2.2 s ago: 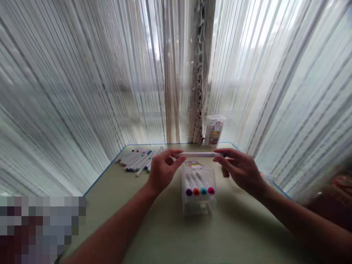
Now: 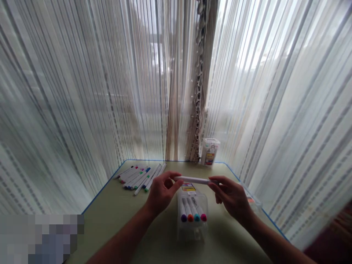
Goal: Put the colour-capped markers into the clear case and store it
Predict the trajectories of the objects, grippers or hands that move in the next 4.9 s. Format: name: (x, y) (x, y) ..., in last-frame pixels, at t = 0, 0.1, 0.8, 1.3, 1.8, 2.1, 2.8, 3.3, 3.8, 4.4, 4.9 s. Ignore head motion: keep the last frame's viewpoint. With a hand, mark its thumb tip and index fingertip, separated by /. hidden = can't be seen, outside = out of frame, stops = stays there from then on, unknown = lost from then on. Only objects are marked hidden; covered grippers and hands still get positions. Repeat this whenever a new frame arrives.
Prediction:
left hand: (183, 182)/(182, 178) (182, 180)/(182, 177) (181, 180)/(181, 180) (183, 183)/(180, 178) (183, 184)/(180, 181) (183, 183)/(180, 179) (177, 175)/(181, 173) (178, 176)/(180, 172) (180, 183)/(185, 174) (183, 183)/(189, 180) (183, 182)/(188, 182)
right hand: (210, 187)/(209, 182) (210, 187)/(208, 182) (210, 185)/(208, 181) (209, 187)/(208, 183) (209, 188)/(208, 180) (208, 188)/(207, 182) (206, 190)/(204, 185) (207, 189)/(205, 183) (206, 190)/(205, 185) stops

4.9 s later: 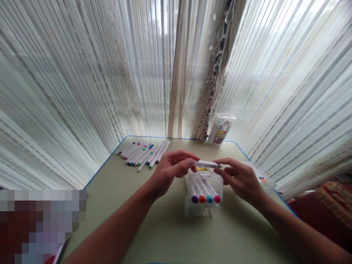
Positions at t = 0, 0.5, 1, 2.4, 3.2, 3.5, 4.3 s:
white marker with teal-green cap: (207, 164) (204, 159) (189, 151) (203, 158) stops
left hand: (194, 162)/(199, 161) (185, 151)/(186, 153) (177, 149)/(175, 148) (182, 150)/(180, 153) (184, 153)/(183, 151) (186, 153)/(182, 155) (193, 162)/(192, 160)
right hand: (215, 171)/(213, 165) (218, 170)/(217, 164) (225, 169)/(223, 157) (223, 169)/(220, 161) (227, 163)/(221, 166) (229, 162)/(224, 170) (227, 163)/(221, 162)

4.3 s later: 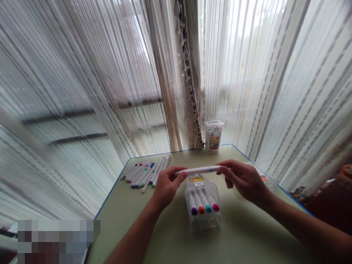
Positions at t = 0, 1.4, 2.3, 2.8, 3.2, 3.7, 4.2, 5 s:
white marker with teal-green cap: (199, 170) (185, 157) (202, 169) stops
left hand: (189, 174)/(189, 172) (175, 163)/(174, 168) (185, 168)/(186, 174) (185, 172)/(184, 165) (186, 171)/(184, 167) (186, 173)/(184, 166) (185, 173)/(183, 166) (183, 169)/(182, 173)

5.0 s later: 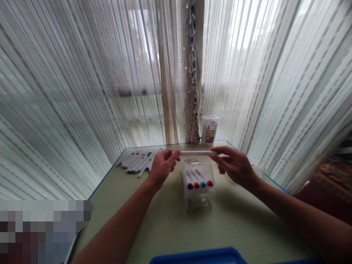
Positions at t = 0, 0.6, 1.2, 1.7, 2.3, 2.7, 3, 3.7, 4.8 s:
white marker with teal-green cap: (197, 153) (195, 153) (196, 153) (197, 154) (192, 154) (199, 151) (196, 153) (196, 151) (219, 146)
left hand: (181, 151)/(180, 157) (183, 154)/(182, 152) (181, 152)/(181, 154) (183, 154)/(182, 154) (180, 154)/(177, 150) (183, 154)/(181, 150) (183, 155)/(182, 151) (181, 155)/(179, 149) (177, 156)/(179, 156)
right hand: (212, 157)/(211, 152) (213, 156)/(211, 154) (212, 158)/(211, 152) (213, 158)/(211, 153) (214, 162)/(210, 151) (215, 157)/(211, 147) (215, 156)/(212, 151) (213, 159)/(211, 153) (240, 153)/(245, 144)

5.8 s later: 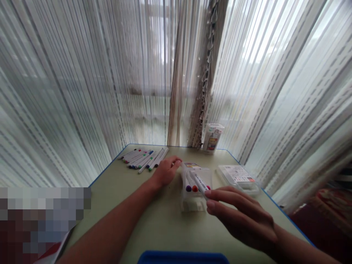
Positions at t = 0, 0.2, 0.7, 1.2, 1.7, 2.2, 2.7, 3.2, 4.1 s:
white marker with teal-green cap: (201, 185) (201, 185) (189, 180) (186, 178) (188, 179) (192, 178) stops
left hand: (180, 161)/(183, 164) (181, 162)/(184, 164) (183, 162)/(186, 164) (183, 163)/(187, 165) (184, 164)/(186, 164) (183, 164)/(186, 164) (183, 164)/(186, 163) (179, 163)/(181, 163) (161, 161)/(160, 159)
right hand: (220, 211)/(209, 205) (212, 200)/(210, 191) (198, 196)/(188, 188) (196, 193)/(186, 185) (196, 191)/(189, 182) (205, 194)/(197, 182) (213, 188)/(207, 181) (229, 161)/(222, 156) (217, 161)/(213, 161)

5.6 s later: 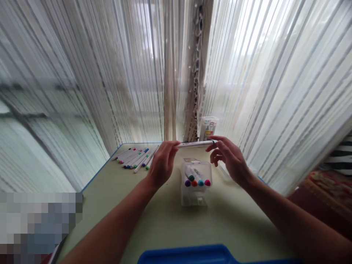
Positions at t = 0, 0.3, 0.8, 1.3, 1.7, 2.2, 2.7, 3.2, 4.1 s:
white marker with dark cap: (196, 144) (195, 148) (192, 150) (192, 149) (193, 151) (195, 154) stops
left hand: (176, 151)/(180, 146) (179, 153)/(182, 148) (178, 154)/(179, 150) (179, 154)/(179, 151) (180, 154)/(178, 153) (178, 154)/(180, 154) (181, 155)/(180, 159) stops
right hand: (217, 143)/(209, 141) (214, 146)/(211, 146) (215, 149)/(212, 148) (214, 149)/(211, 148) (211, 152)/(211, 151) (208, 155)/(212, 155) (206, 157)/(209, 156) (205, 159)/(205, 155) (206, 156)/(205, 155)

